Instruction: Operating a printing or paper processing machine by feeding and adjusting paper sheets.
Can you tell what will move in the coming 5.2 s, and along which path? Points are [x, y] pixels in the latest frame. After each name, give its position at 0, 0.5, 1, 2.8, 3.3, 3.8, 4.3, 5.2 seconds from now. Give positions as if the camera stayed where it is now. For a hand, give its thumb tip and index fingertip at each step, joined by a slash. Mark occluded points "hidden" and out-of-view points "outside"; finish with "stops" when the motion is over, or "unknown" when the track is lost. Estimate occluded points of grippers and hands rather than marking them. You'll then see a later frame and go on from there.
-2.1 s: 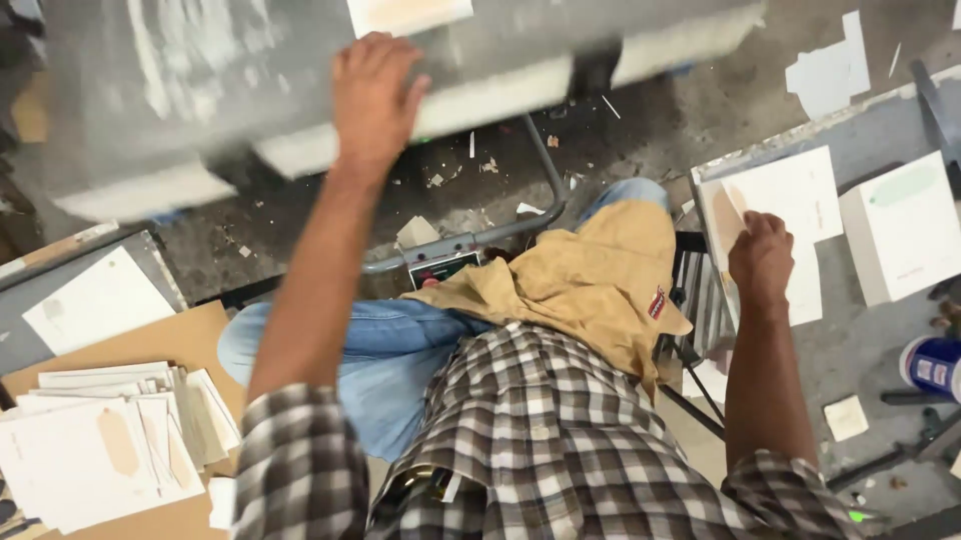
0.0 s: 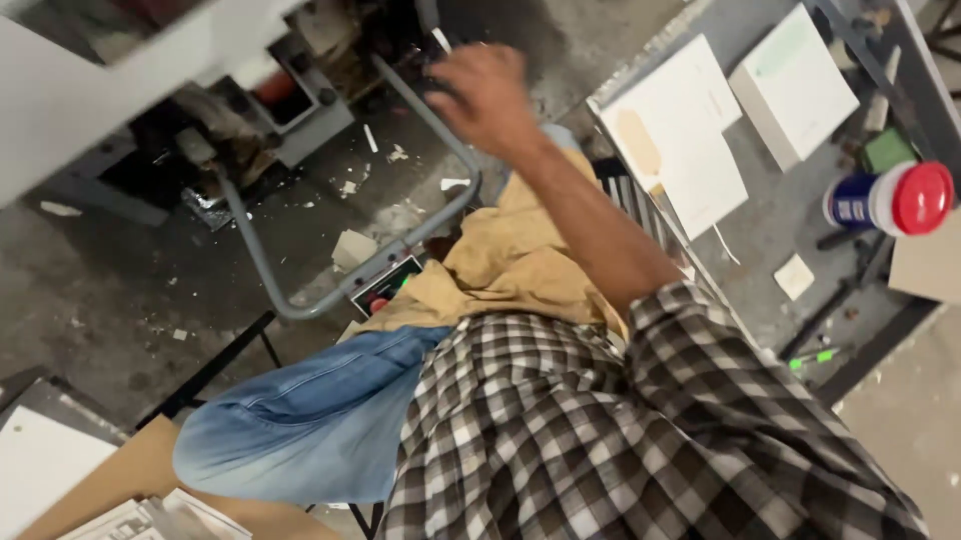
white printed sheet with peach patch: [683, 170] [716, 181] [701, 186] [225, 128] [147, 64] hidden hidden [236, 90]
white printed sheet with peach patch: hidden hidden hidden [689, 183] [689, 183] [689, 183] [712, 196] [697, 172]
right hand: [434, 100]/[435, 67] [638, 172]/[662, 135] [640, 169]/[656, 139] [352, 148]/[321, 141] [251, 74]/[241, 25] [571, 149]/[599, 107] [647, 183]/[665, 145] [687, 149]/[676, 133]

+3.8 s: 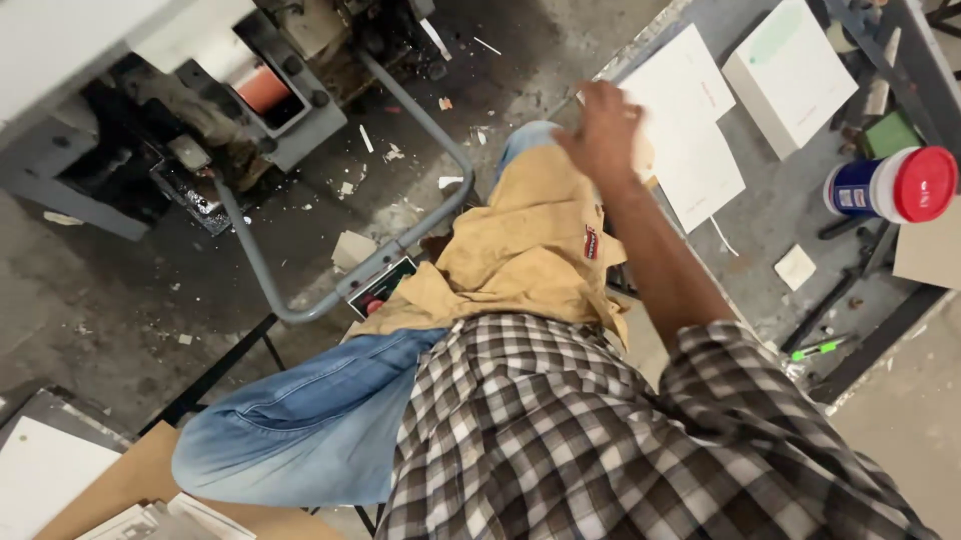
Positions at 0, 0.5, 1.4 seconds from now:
white printed sheet with peach patch: [688, 165] [698, 169] [680, 146]
right hand: [548, 133]/[573, 86] [630, 161]/[646, 120] [669, 123]/[657, 107]

